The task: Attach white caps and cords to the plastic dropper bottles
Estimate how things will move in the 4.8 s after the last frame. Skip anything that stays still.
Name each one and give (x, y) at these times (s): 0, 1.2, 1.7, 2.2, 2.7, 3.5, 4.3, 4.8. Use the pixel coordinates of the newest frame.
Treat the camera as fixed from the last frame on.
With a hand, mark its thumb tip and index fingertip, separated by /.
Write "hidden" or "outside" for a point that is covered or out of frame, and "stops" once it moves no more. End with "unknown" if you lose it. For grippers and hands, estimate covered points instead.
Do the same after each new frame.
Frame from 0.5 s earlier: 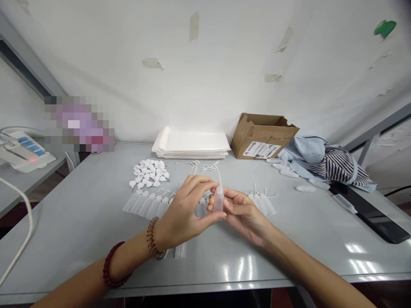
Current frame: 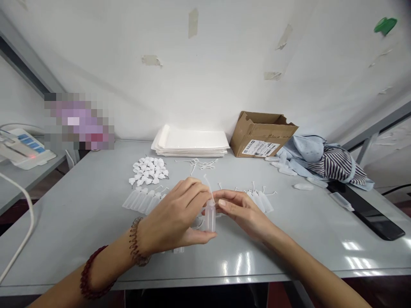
translucent dropper bottle: (210, 217) (186, 245) (187, 244) (192, 244) stops
translucent dropper bottle: (303, 187) (303, 187) (303, 187) (303, 187) (303, 187) (303, 187) (267, 163) (224, 190)
white cap with cord: hidden hidden hidden hidden hidden (190, 163) (191, 173) (207, 191)
left hand: (216, 229)/(214, 207) (194, 255)/(188, 230) (193, 253)/(187, 230) (190, 254)/(185, 227) (188, 162)/(191, 160) (193, 162)/(191, 162) (192, 167)/(192, 168) (212, 192)/(208, 185)
right hand: (218, 203)/(207, 199) (209, 215)/(197, 218) (220, 203)/(208, 208) (225, 197)/(214, 200) (272, 168)/(270, 166) (306, 181)/(298, 176) (261, 167)/(261, 160) (225, 194)/(226, 187)

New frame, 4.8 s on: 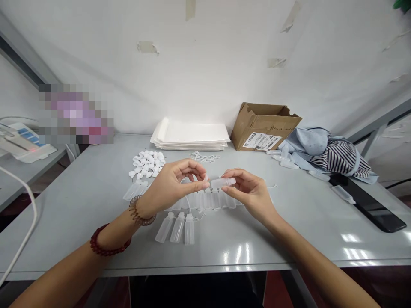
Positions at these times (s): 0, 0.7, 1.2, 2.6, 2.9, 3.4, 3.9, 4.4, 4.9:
translucent dropper bottle: (223, 182) (219, 187) (219, 192) (220, 198) (219, 197) (218, 203) (203, 229) (198, 230) (196, 230)
white cap with cord: (205, 183) (212, 183) (212, 184) (227, 185) (222, 186) (220, 187) (205, 212) (201, 214) (199, 213)
left hand: (211, 184)/(206, 177) (211, 183)/(214, 181) (216, 187)/(215, 188) (222, 206)/(222, 185) (220, 208)/(221, 184) (219, 215)/(221, 189) (204, 244)/(206, 214) (199, 246)/(204, 216) (198, 243)/(201, 216)
right hand: (224, 187)/(225, 179) (222, 195)/(212, 176) (221, 197)/(210, 183) (226, 193)/(217, 176) (227, 192)/(228, 191) (235, 190)/(222, 193) (222, 211)/(207, 220) (211, 220)/(207, 227) (208, 221)/(206, 226)

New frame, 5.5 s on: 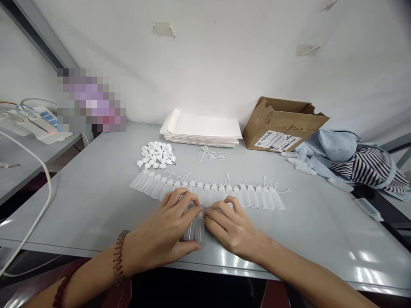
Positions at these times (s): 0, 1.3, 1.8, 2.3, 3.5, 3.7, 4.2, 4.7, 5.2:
translucent dropper bottle: (306, 171) (306, 171) (306, 171) (308, 166) (239, 171) (225, 163) (217, 180) (216, 183) (221, 186)
white cap with cord: (202, 210) (211, 218) stops
white cap with cord: hidden hidden hidden (199, 155) (209, 172) (209, 163) (212, 166) (218, 176) (223, 177)
left hand: (199, 241)/(202, 218) (203, 148)/(205, 148) (201, 149)/(202, 152) (193, 151)/(195, 155) (205, 170)/(210, 163) (209, 170)/(215, 169) (212, 172)/(218, 171) (216, 178)/(219, 181) (221, 184)/(224, 185)
right hand: (212, 219)/(209, 224) (329, 180)/(335, 179) (325, 177)/(324, 175) (308, 172)/(301, 164) (240, 175)/(242, 168) (231, 170)/(236, 170) (222, 186)/(228, 184) (220, 191)/(228, 193) (223, 195)/(232, 190)

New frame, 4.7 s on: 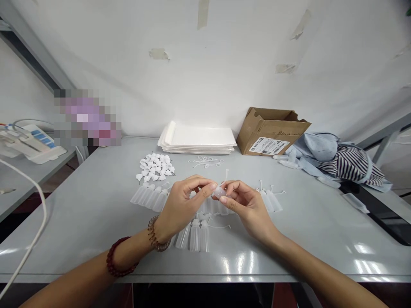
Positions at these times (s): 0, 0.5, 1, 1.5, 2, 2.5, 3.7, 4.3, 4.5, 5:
translucent dropper bottle: (218, 192) (223, 195) (225, 196) (226, 195) (224, 204) (222, 203) (225, 210) (222, 233) (216, 237) (214, 237)
white cap with cord: (219, 185) (224, 185) (229, 189) (231, 182) (231, 189) (227, 190) (229, 193) (222, 214) (217, 220) hidden
left hand: (217, 186)/(220, 190) (222, 192)/(225, 193) (222, 195)/(226, 192) (230, 211)/(225, 182) (223, 211)/(222, 192) (222, 210)/(220, 190) (225, 218)/(225, 196) (222, 241)/(223, 217) (217, 249)/(216, 223) (214, 246)/(213, 227)
right hand: (222, 199)/(230, 200) (225, 202)/(233, 197) (228, 201)/(225, 187) (229, 195)/(224, 187) (233, 189)/(229, 194) (235, 185)/(236, 185) (235, 197)/(234, 194) (223, 219)/(221, 204) (226, 221)/(219, 221) (230, 222)/(216, 228)

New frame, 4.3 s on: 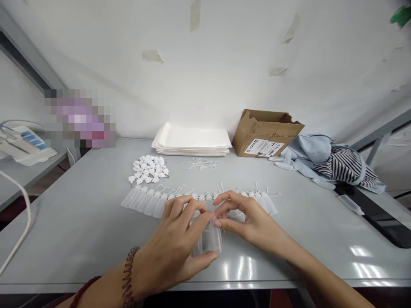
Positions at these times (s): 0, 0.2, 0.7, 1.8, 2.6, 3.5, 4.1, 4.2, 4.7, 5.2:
translucent dropper bottle: (215, 237) (209, 241) (206, 241) (205, 243) (204, 243) hidden hidden hidden hidden hidden
left hand: (214, 245)/(215, 220) (210, 254)/(209, 226) (206, 251)/(206, 231) (203, 251)/(202, 237) (203, 250)/(200, 235) (197, 266)/(196, 228) (196, 262)/(194, 224) (196, 261)/(193, 224) (191, 205)/(189, 201) (200, 167)/(198, 166)
right hand: (215, 222)/(214, 207) (219, 225)/(211, 225) (223, 225)/(209, 232) (219, 228)/(207, 230) (215, 229)/(206, 228) (209, 246)/(206, 233) (203, 264)/(203, 232) (203, 263)/(202, 232) (242, 194)/(240, 192) (292, 169)/(289, 167)

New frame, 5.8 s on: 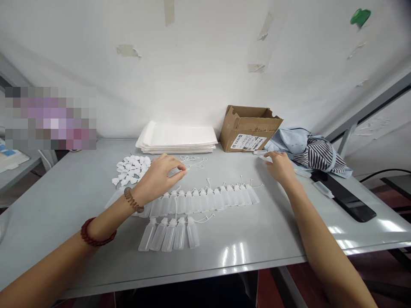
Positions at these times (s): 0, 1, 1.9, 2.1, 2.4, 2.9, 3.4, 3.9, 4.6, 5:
translucent dropper bottle: (266, 159) (208, 171) (194, 190) (194, 189) (194, 187) (193, 190) (193, 196) (195, 192) stops
white cap with cord: (186, 169) (187, 177) (168, 170) (170, 168) (172, 171) (172, 171) (188, 184) (194, 185) (197, 188) (195, 190)
left hand: (187, 171)/(186, 173) (175, 191)/(188, 190) (169, 168)/(175, 172) (171, 166)/(175, 172) (174, 170)/(177, 177) (173, 169)/(172, 167) (186, 185)/(186, 185) (188, 193)/(198, 185) (195, 199)/(200, 196) (196, 202)/(203, 192)
right hand: (269, 162)/(264, 157) (219, 178)/(212, 170) (206, 200)/(197, 191) (206, 199)/(198, 191) (208, 197)/(201, 188) (205, 200)/(198, 191) (200, 205)/(198, 195) (204, 204)/(200, 191) (206, 207)/(195, 188) (206, 207)/(197, 187)

